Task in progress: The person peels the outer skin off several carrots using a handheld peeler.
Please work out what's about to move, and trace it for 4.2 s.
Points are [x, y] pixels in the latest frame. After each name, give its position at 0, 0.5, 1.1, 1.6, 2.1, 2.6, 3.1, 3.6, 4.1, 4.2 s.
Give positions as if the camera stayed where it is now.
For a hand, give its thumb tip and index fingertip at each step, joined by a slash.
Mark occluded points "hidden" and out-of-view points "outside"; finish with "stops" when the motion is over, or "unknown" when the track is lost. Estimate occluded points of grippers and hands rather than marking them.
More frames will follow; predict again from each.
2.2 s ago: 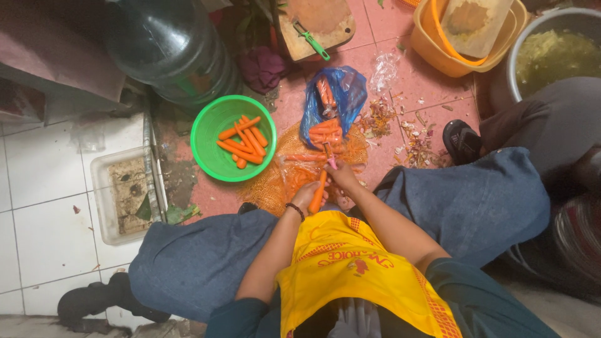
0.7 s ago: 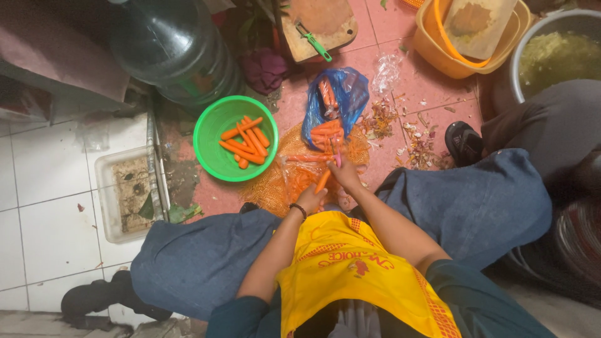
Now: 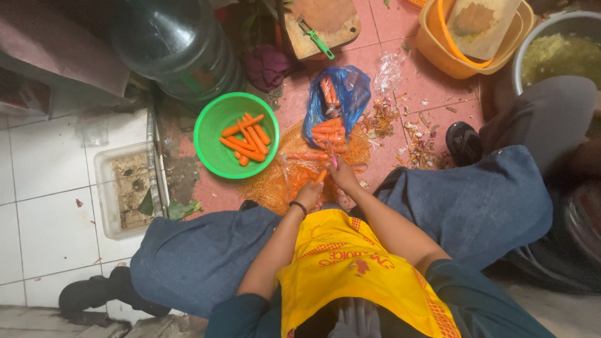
orange carrot: [320, 179] [321, 181] [317, 169] [316, 169] [313, 169] [309, 168] [305, 168] stops
pink-handled peeler: [333, 159] [330, 160] [328, 166] [322, 178] [323, 166] stops
left hand: [322, 183]/[320, 189] [320, 183]/[320, 188] [317, 172]/[320, 176] [316, 172]/[318, 173] [312, 171]/[316, 173] [307, 169]/[311, 170] [303, 167]/[310, 168] stops
right hand: [327, 164]/[332, 162] [327, 166]/[330, 163] [326, 171]/[329, 167] [321, 185]/[325, 179] [325, 177]/[330, 174] [319, 176]/[318, 173] [321, 175]/[319, 171] [318, 178]/[319, 172] stops

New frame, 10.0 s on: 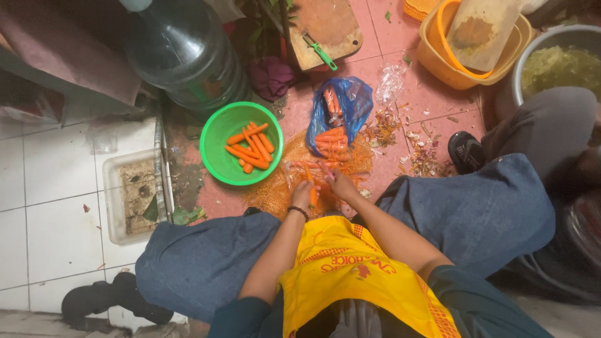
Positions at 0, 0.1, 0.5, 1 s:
pink-handled peeler: [328, 173] [329, 172] [324, 173] [321, 183]
right hand: [325, 177]/[332, 176] [326, 175]/[330, 175] [321, 174]/[327, 182] [314, 189]/[323, 187]

